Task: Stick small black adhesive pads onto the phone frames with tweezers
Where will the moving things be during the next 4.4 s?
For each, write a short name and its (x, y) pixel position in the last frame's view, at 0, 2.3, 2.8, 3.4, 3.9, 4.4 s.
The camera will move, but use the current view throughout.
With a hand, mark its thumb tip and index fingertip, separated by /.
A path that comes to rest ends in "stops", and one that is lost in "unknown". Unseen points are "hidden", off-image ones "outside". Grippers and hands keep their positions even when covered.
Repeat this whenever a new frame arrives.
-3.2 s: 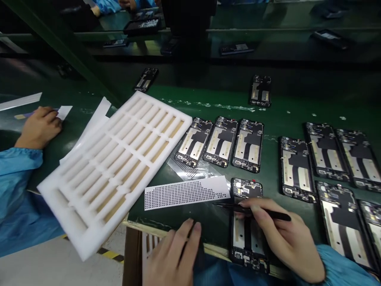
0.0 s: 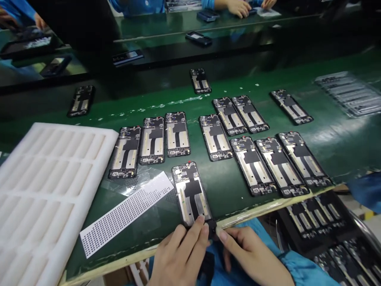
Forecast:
black tweezers: hidden hidden hidden (170, 222) (164, 231) (162, 248)
black and silver phone frame: (193, 199) (216, 71) (242, 75) (242, 75) (242, 75) hidden
black and silver phone frame: (201, 80) hidden (214, 199) (203, 204) stops
right hand: (216, 228)/(224, 265) (202, 60)/(211, 76) (215, 201)/(218, 181) (162, 222)/(163, 224) (160, 229)/(154, 229) (159, 242)/(157, 237)

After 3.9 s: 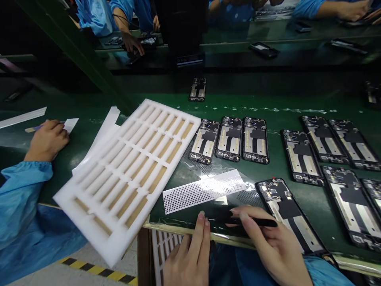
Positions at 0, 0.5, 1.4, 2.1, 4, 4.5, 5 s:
black tweezers: (249, 222) (273, 237) (339, 220) (276, 183) (314, 208) (327, 225) (341, 209)
small black plastic module: hidden (220, 248) (193, 231) hidden (255, 210) (261, 218) (239, 219)
left hand: (198, 245)/(207, 223) (207, 223)/(233, 232) (194, 223)/(202, 211) (216, 218)/(225, 197) (263, 212)/(269, 208) (271, 224)/(276, 213) (240, 219)/(235, 196)
right hand: (245, 218)/(234, 215) (272, 230)/(257, 224) (304, 195)/(284, 191) (264, 182)/(256, 184) (308, 207)/(292, 207) (314, 222)/(304, 222) (321, 201)/(298, 199)

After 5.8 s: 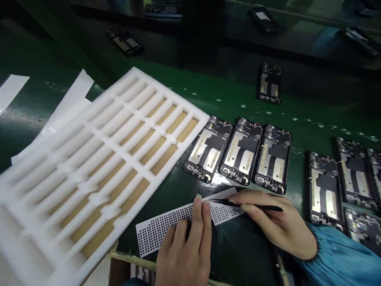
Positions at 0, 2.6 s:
black and silver phone frame: (286, 262) (278, 253)
white sheet of black adhesive pads: (189, 220) (202, 222)
left hand: (191, 232)/(206, 206) outside
right hand: (243, 204)/(232, 201) outside

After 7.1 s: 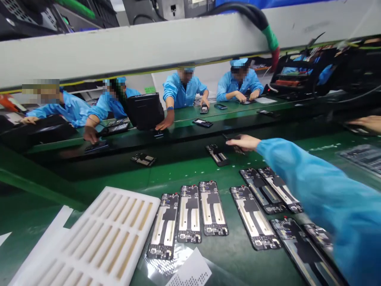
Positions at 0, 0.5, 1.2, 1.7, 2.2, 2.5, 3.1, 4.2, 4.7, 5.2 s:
black tweezers: hidden hidden outside outside outside outside (246, 283) outside outside outside
black and silver phone frame: (235, 144) (239, 163) stops
black and silver phone frame: (217, 154) outside outside stops
right hand: (228, 142)/(230, 143) outside/(269, 270) outside outside outside outside (238, 278)/outside outside outside outside

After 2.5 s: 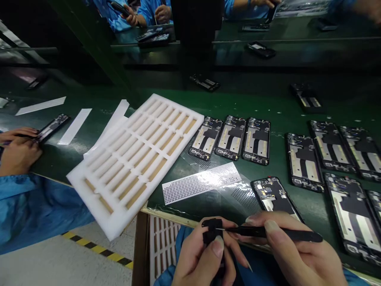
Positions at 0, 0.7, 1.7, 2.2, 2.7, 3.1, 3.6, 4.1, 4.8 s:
black tweezers: (273, 233) (285, 188) (300, 200) (297, 212) (305, 219) (244, 168) (240, 169) (239, 167) (294, 183)
small black plastic module: (213, 234) (212, 225) (224, 204) (244, 210) (241, 218) hidden hidden hidden hidden
left hand: (221, 238)/(233, 226) (203, 220)/(213, 200) (228, 203)/(228, 191) (251, 216)/(260, 208) (241, 217)/(246, 198) (197, 198)/(213, 178) (204, 198)/(213, 178) (209, 196)/(214, 178) (239, 209)/(254, 191)
right hand: (263, 225)/(244, 227) (280, 183)/(265, 189) (287, 187)/(271, 200) (289, 205)/(273, 213) (301, 206)/(281, 208) (237, 165)/(229, 167) (236, 171)/(226, 168) (233, 169)/(221, 167) (288, 178)/(274, 178)

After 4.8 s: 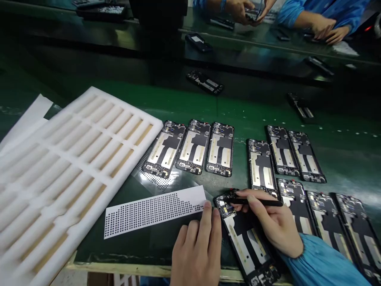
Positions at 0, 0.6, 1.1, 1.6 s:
black and silver phone frame: (245, 240) (245, 240) (249, 240) (228, 222)
left hand: (201, 236)/(217, 211) (197, 233)/(216, 206) (196, 231)/(208, 205) (248, 284)/(269, 271)
right hand: (247, 196)/(236, 195) (247, 202)/(238, 204) (263, 228)/(246, 218) outside

